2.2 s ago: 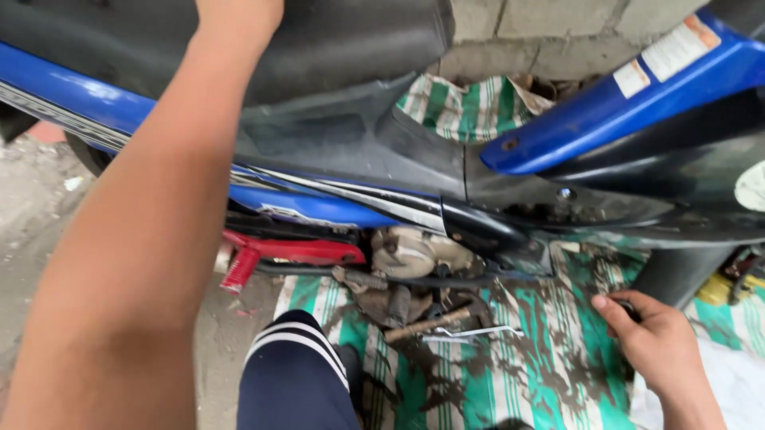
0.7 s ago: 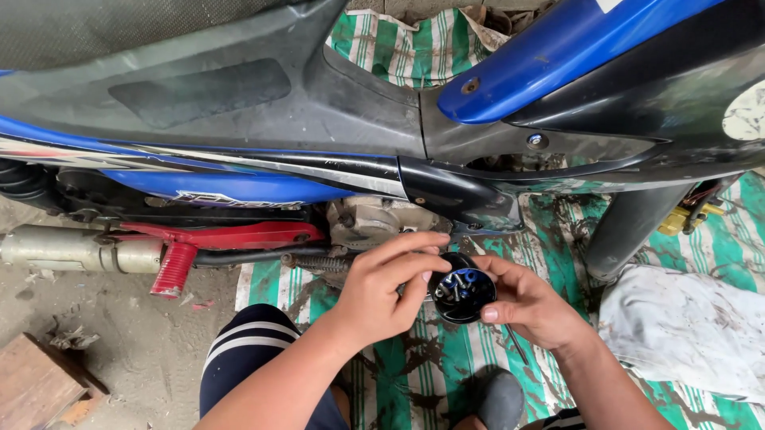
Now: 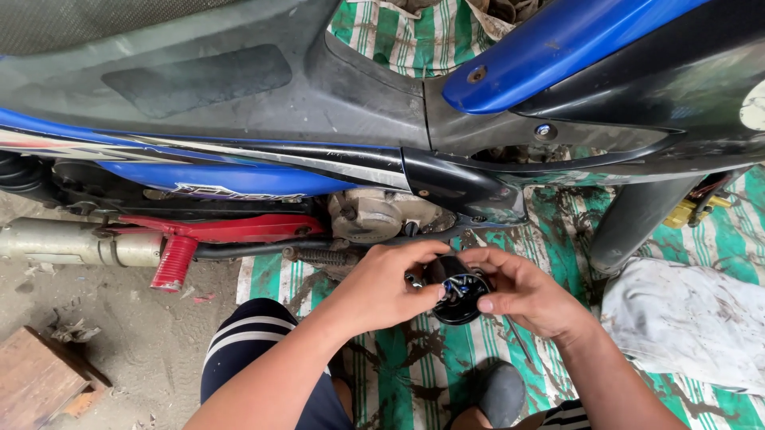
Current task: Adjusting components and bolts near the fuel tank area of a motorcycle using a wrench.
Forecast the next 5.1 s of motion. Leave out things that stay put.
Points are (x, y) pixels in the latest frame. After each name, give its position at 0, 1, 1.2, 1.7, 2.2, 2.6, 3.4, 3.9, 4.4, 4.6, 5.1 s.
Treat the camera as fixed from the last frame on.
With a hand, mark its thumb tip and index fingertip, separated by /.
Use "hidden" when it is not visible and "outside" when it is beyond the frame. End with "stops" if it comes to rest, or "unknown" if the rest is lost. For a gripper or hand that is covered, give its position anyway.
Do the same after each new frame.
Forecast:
black cup of bolts: (457, 293) (463, 258) (461, 258) (465, 252) (465, 249) (464, 251) (460, 250) (454, 271) (455, 265) (454, 262) (452, 270)
long hex key wrench: (519, 338) (520, 315) (517, 312) (516, 312) (516, 311) (516, 312) hidden hidden hidden (532, 321) hidden
left hand: (438, 289)/(447, 248) (448, 287)/(434, 226) (450, 292)/(434, 230) (456, 288)/(436, 227) (460, 287)/(433, 226) (460, 290)/(434, 225) (455, 281)/(437, 227) (456, 292)/(451, 251) (443, 281)/(440, 252) (436, 276)/(429, 238) (435, 276)/(425, 248)
right hand: (477, 311)/(459, 264) (495, 271)/(485, 241) (497, 266)/(488, 239) (499, 260)/(490, 233) (490, 263)/(483, 227) (491, 267)/(485, 228) (482, 264)/(489, 235) (457, 272)/(459, 274) (471, 259)/(472, 258) (509, 250)/(514, 247) (484, 270)/(476, 266)

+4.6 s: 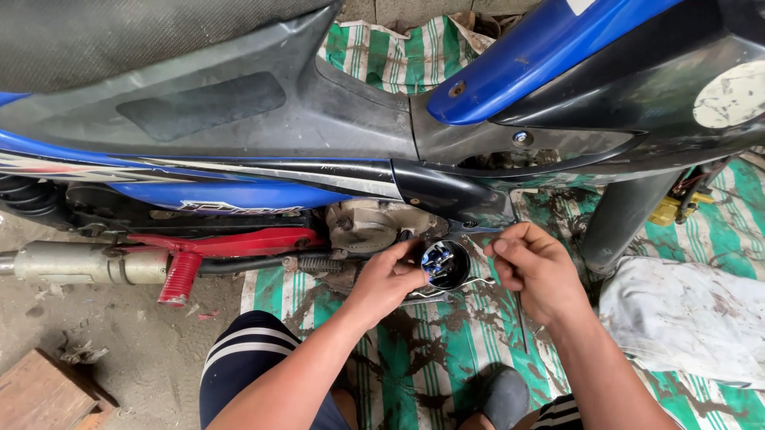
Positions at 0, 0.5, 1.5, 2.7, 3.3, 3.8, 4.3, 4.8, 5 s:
black cup of bolts: (445, 264) (444, 272) (449, 267) (431, 281) (427, 244) (436, 245) (446, 252) (444, 261) (440, 263)
long hex key wrench: (521, 317) hidden hidden hidden (472, 342) hidden hidden hidden hidden
left hand: (428, 278)/(421, 242) (427, 277)/(418, 252) (434, 272)/(430, 253) (427, 252)/(426, 224) (416, 259)/(400, 228) (428, 267)/(407, 231) (447, 281)/(425, 241) (451, 288)/(427, 246) (453, 291)/(429, 250)
right hand: (496, 249)/(500, 247) (474, 271)/(467, 267) (469, 266)/(471, 258) (459, 290)/(451, 287) (442, 269)/(448, 268) (456, 262)/(443, 253) (454, 262)/(452, 255) (461, 264)/(459, 265) (459, 265)/(460, 268)

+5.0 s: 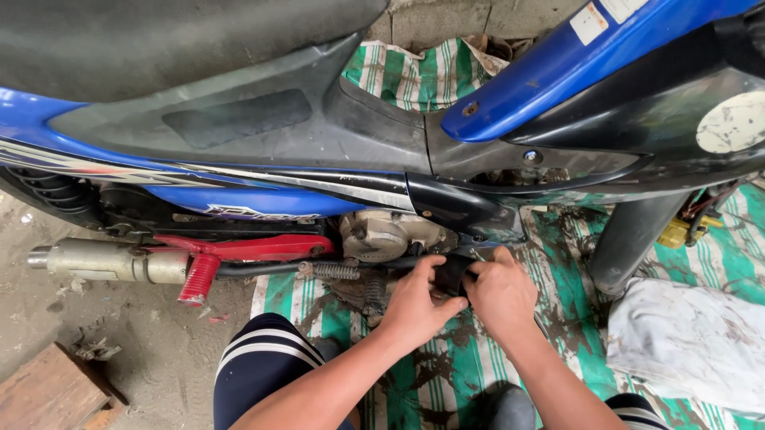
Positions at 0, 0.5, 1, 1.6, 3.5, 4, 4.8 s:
black cup of bolts: (452, 274) (458, 281) (458, 271) outside hidden hidden hidden
long hex key wrench: hidden hidden hidden (524, 322) hidden (480, 370) (510, 384)
bolt with blue washer: hidden hidden (464, 268) (491, 250) (500, 284) (460, 308) (446, 314)
left hand: (464, 300)/(441, 260) (467, 306)/(449, 265) (448, 280)/(443, 267) outside (257, 335)/(260, 330) (421, 282)/(434, 288) (439, 303)/(454, 301)
right hand: (470, 277)/(470, 280) (474, 279)/(478, 288) (468, 263)/(465, 259) (501, 258)/(501, 263) (498, 274)/(492, 279) (461, 289)/(453, 293) (452, 330)/(431, 312)

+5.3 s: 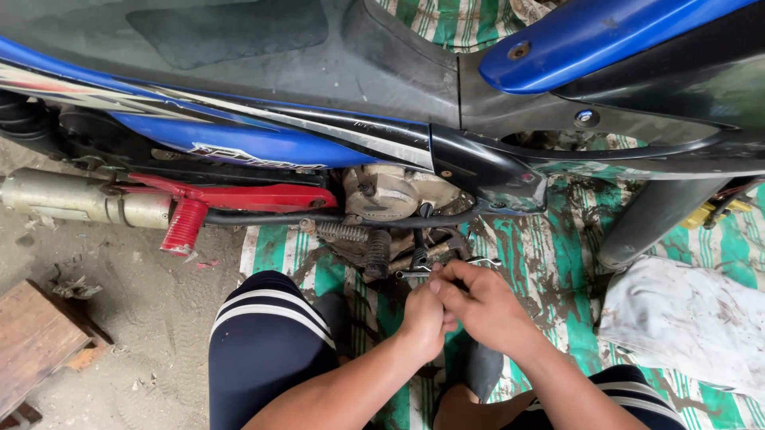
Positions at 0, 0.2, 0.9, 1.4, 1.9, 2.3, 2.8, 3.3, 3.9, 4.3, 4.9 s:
long hex key wrench: (495, 347) (487, 338) (477, 314) (471, 298) (517, 281) (515, 261) hidden hidden (506, 258) (513, 287) (504, 257)
bolt with blue washer: hidden hidden hidden hidden (431, 274) (432, 268) hidden hidden (445, 264) (467, 261) (463, 261)
left hand: (438, 265)/(446, 289) (479, 321)/(470, 352) (498, 329)/(497, 354) (480, 288)/(484, 312) (437, 242)/(462, 250) (419, 231)/(455, 230) (439, 244)/(467, 241) (430, 237)/(469, 246) (442, 259)/(456, 241) (453, 257)/(456, 249) (460, 269)/(459, 249)
right hand: (435, 286)/(441, 299) (463, 273)/(481, 301) (599, 175)/(580, 235) (500, 256)/(509, 277) (520, 238)/(513, 253) (481, 272)/(481, 260) (453, 289)/(445, 271) (452, 294)/(442, 279) (486, 274)/(484, 261) (485, 261)/(479, 263) (478, 264)/(477, 264)

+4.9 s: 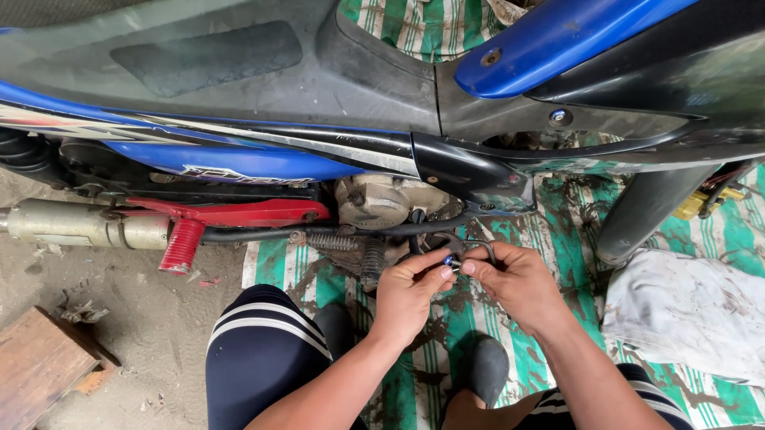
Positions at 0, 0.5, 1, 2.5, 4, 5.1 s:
long hex key wrench: (491, 257) (482, 259) (483, 257) (452, 259) (443, 280) (472, 256)
bolt with blue washer: (452, 263) (449, 261) (453, 259) (404, 229) (444, 238) (475, 214)
left hand: (449, 271)/(447, 252) (447, 269)/(445, 254) (452, 270)/(451, 258) (394, 226)/(407, 224) (445, 235)/(445, 235) (421, 318)/(429, 318)
right hand: (465, 265)/(465, 265) (452, 271)/(462, 267) (455, 270)/(462, 268) (488, 276)/(459, 281) (440, 283)/(434, 267) (473, 256)/(466, 241)

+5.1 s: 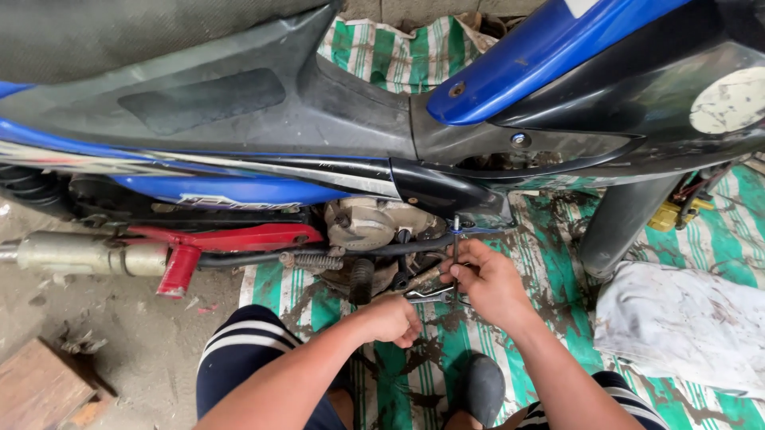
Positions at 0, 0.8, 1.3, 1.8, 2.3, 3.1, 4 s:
long hex key wrench: (455, 269) (460, 259) (460, 262) (461, 263) (461, 262) (467, 261) (440, 256)
bolt with blue washer: (457, 229) (462, 224) (461, 227) (461, 227) (461, 227) (467, 226) (434, 223)
left hand: (414, 333)/(422, 333) (410, 219)/(408, 216) (413, 221)/(410, 213) (410, 217)/(406, 211) (404, 213)/(404, 207) (411, 212)/(412, 205) (374, 198)/(413, 197)
right hand: (456, 268)/(449, 255) (461, 266)/(453, 253) (461, 268)/(453, 256) (462, 268)/(453, 256) (462, 271)/(453, 257) (468, 269)/(459, 257) (440, 265)/(435, 254)

